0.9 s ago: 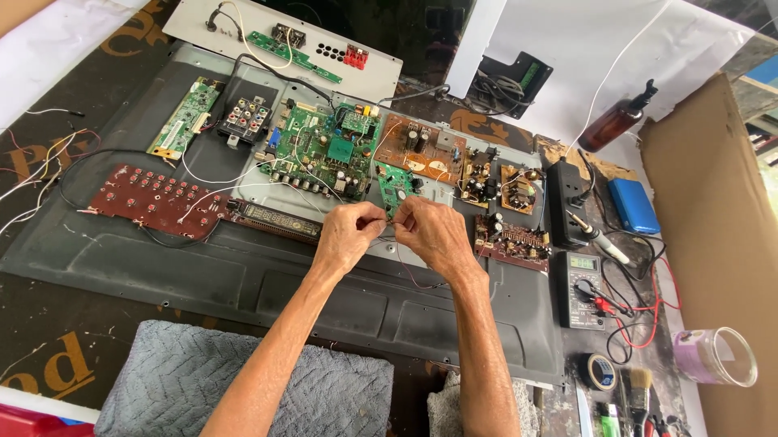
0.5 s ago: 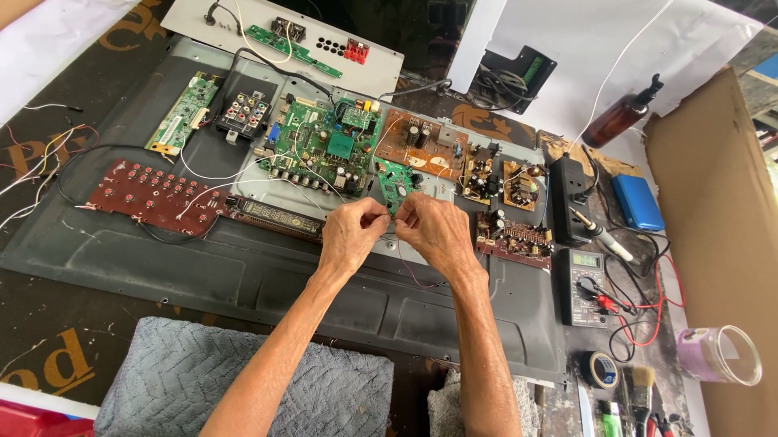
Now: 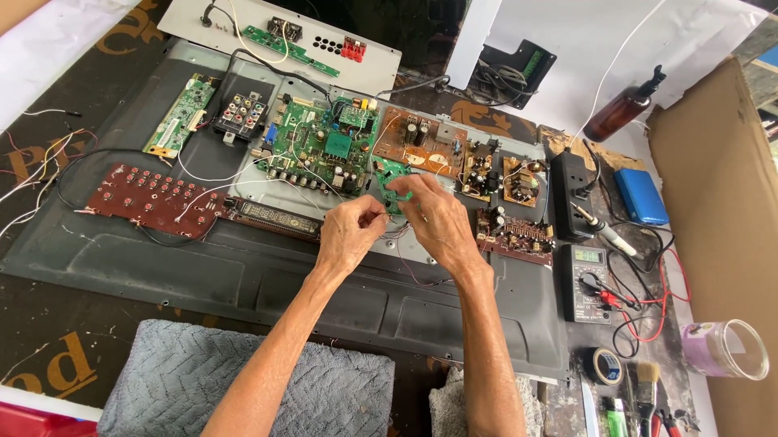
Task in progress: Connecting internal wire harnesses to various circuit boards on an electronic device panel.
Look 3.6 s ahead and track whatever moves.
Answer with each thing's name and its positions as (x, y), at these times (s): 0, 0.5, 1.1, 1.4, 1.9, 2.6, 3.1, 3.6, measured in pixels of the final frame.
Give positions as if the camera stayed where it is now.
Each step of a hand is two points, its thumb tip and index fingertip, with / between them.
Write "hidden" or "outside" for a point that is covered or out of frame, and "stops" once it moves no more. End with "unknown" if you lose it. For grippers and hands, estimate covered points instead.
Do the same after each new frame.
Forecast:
small green circuit board: (391, 183) (398, 191) (399, 192) (401, 194) (398, 196) (406, 191) (412, 183) (411, 183)
left hand: (384, 220)/(387, 222) (383, 222)/(385, 225) (383, 220)/(381, 221) (378, 216)/(376, 217) (369, 209)/(368, 208) (381, 212)/(381, 221) (374, 207)/(375, 196) (386, 211)/(383, 204)
right hand: (404, 205)/(393, 189) (427, 199)/(420, 191) (422, 218)/(419, 204) (424, 222)/(422, 209) (414, 229)/(418, 217) (425, 223)/(427, 210) (432, 214)/(433, 199) (431, 215)/(432, 200)

